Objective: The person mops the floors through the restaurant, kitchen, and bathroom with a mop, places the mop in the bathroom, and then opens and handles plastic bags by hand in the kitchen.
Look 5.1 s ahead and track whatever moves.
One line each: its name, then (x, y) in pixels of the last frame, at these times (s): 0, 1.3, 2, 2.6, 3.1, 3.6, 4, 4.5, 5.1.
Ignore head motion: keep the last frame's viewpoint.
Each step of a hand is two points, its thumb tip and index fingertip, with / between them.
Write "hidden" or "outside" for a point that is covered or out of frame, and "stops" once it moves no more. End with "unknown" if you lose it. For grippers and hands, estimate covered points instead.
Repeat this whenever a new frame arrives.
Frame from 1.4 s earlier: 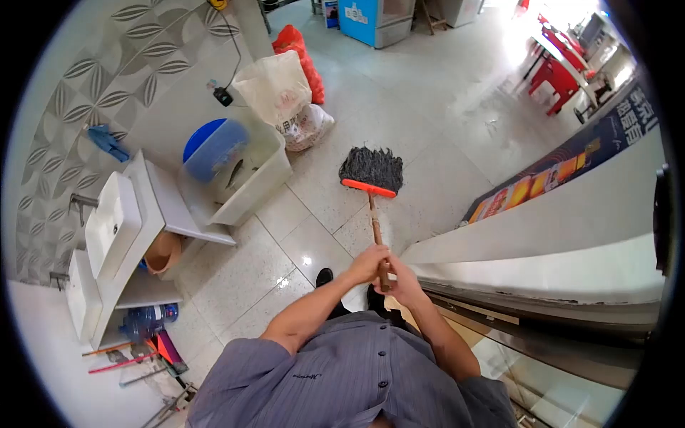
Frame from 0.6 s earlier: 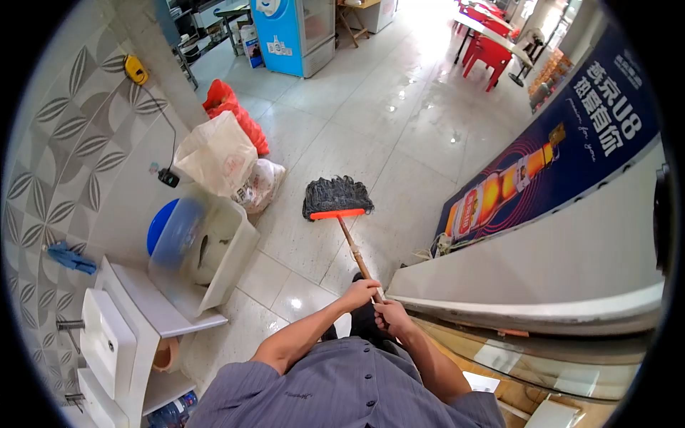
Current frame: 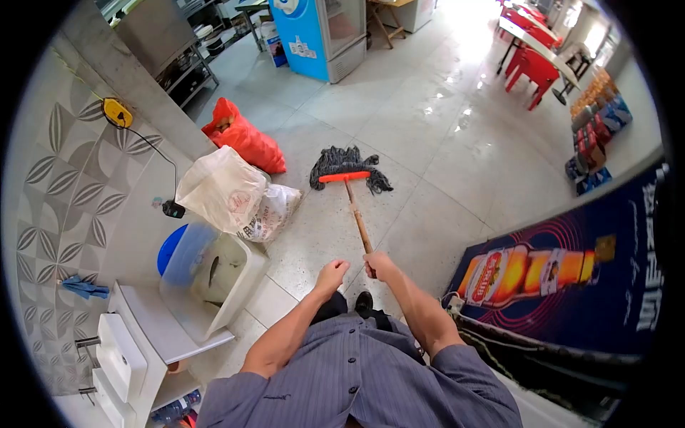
mop with wooden handle and red head: (349, 186) (470, 111) (487, 64) (478, 43) (454, 32) (424, 35) (394, 37) (330, 40) (252, 52)
left hand: (347, 263)/(349, 266) (441, 129)/(437, 133) (461, 82)/(458, 85) (466, 63)/(464, 66) (475, 56)/(474, 59) (464, 61)/(463, 64) (437, 50)/(435, 55) (379, 32)/(381, 43) (297, 43)/(303, 49)
right hand: (362, 257)/(366, 262) (491, 177)/(490, 181) (511, 98)/(512, 101) (527, 58)/(527, 59) (491, 35)/(490, 35) (463, 38)/(461, 39) (438, 38)/(436, 40) (378, 43)/(379, 45) (294, 49)/(296, 50)

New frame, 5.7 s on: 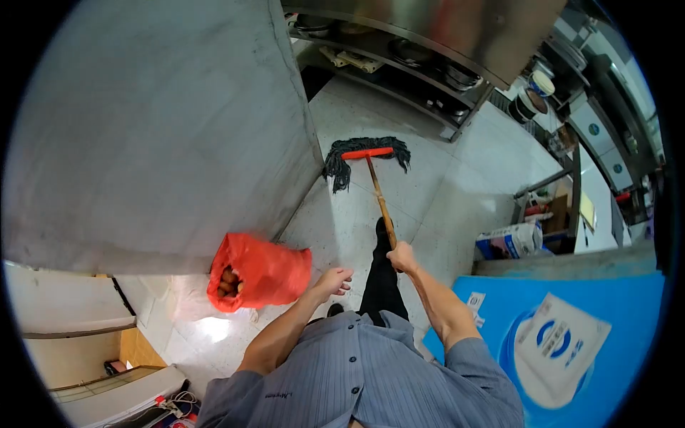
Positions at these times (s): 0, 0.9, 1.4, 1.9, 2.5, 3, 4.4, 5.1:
mop with wooden handle and red head: (371, 167) (393, 84) (450, 171) (497, 177) (532, 123) (532, 115) (597, 158) (604, 165)
left hand: (352, 270)/(352, 274) (382, 170)/(381, 176) (420, 181)/(416, 186) (453, 198)/(447, 201) (509, 136)/(504, 148) (512, 124)/(506, 122) (582, 129)/(580, 128) (586, 138)/(584, 139)
right hand: (389, 250)/(396, 253) (433, 150)/(433, 151) (443, 295)/(440, 299) (459, 253)/(455, 258) (504, 138)/(504, 143) (501, 122)/(501, 124) (580, 144)/(580, 143) (589, 142)/(589, 142)

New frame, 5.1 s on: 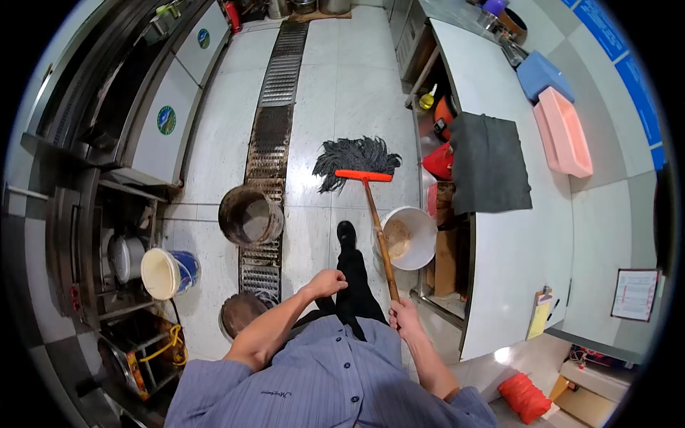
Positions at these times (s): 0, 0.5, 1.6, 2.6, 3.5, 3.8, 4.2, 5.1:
mop with wooden handle and red head: (368, 189) (375, 71) (319, 103) (357, 8) outside outside outside outside
left hand: (346, 285)/(343, 283) (309, 198)/(308, 204) (367, 152)/(370, 167) (368, 41)/(367, 52) (366, 0)/(363, 9) outside/(352, 1) outside (385, 6)/(386, 7)
right hand: (391, 304)/(393, 306) (387, 124)/(388, 125) (360, 176)/(360, 170) (380, 45)/(381, 48) (380, 7)/(381, 11) outside outside outside

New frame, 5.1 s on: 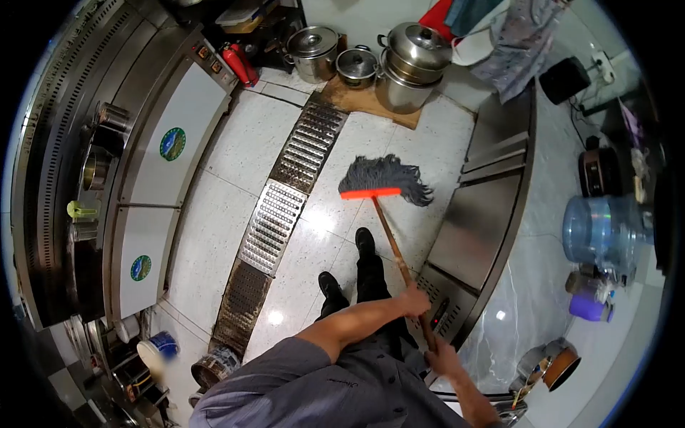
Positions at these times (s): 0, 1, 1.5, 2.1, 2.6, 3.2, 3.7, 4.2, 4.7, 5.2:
mop with wooden handle and red head: (379, 209) (229, 202) (173, 195) (163, 273) (143, 304) (149, 335) (146, 382) (142, 401) (146, 404) (146, 407)
left hand: (414, 311)/(416, 308) (315, 244)/(317, 242) (229, 217)/(230, 216) (207, 236)/(208, 232) (169, 282)/(168, 280) (159, 292)/(170, 293) (145, 357)/(146, 351) (144, 392)/(143, 385) (145, 394)/(149, 388) (135, 385)/(134, 384)
right hand: (429, 352)/(433, 339) (335, 262)/(333, 250) (235, 231)/(235, 220) (202, 222)/(197, 218) (165, 251)/(165, 251) (153, 279)/(152, 279) (150, 356)/(153, 355) (151, 389)/(151, 389) (146, 385)/(147, 383) (135, 386)/(136, 384)

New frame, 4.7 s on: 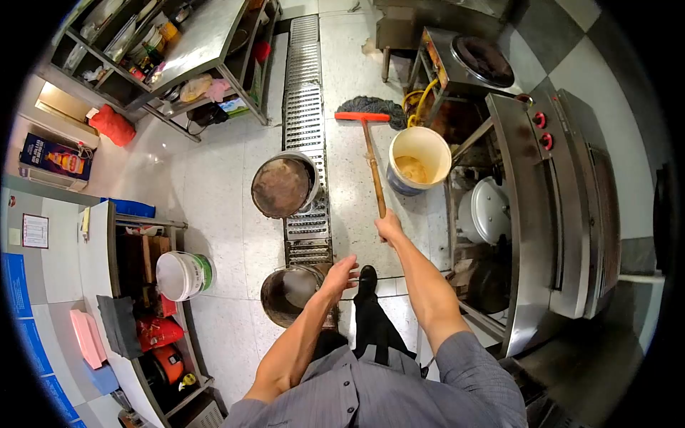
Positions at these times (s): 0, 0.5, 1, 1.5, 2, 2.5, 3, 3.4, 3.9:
mop with wooden handle and red head: (367, 134) (361, 128) (328, 31) (320, 24) outside outside outside outside outside
left hand: (352, 255)/(355, 258) (397, 225)/(398, 237) (340, 71)/(344, 78) (345, 53)/(349, 58) (316, 30)/(320, 34) (321, 7)/(326, 12) outside outside outside
right hand: (377, 222)/(380, 218) (390, 240)/(393, 235) (336, 84)/(337, 88) (341, 63)/(343, 67) (342, 18)/(342, 20) (345, 5)/(349, 7) outside outside outside

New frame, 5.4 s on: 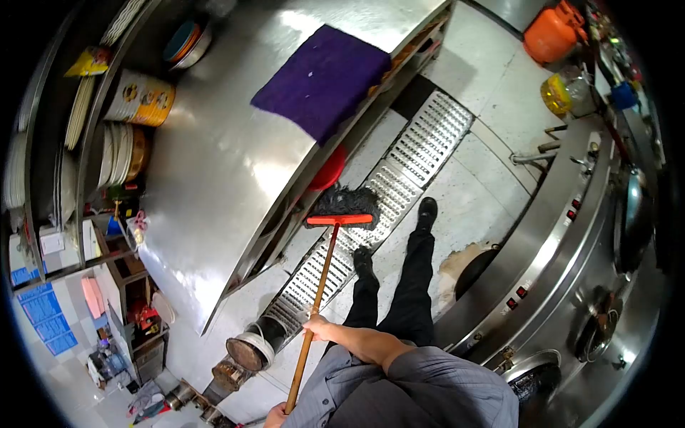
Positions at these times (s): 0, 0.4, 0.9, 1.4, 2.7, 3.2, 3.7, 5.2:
mop with wooden handle and red head: (333, 241) (421, 146) (515, 111) (523, 81) (557, 5) outside outside outside
left hand: (292, 409)/(289, 413) (349, 310)/(338, 308) (454, 230)/(440, 222) (499, 159)/(491, 155) unknown
right hand: (302, 325)/(304, 322) (370, 212)/(370, 212) (467, 164)/(462, 166) (475, 132)/(475, 134) (518, 2)/(519, 3) outside outside/(541, 0) (571, 6)/(571, 7)

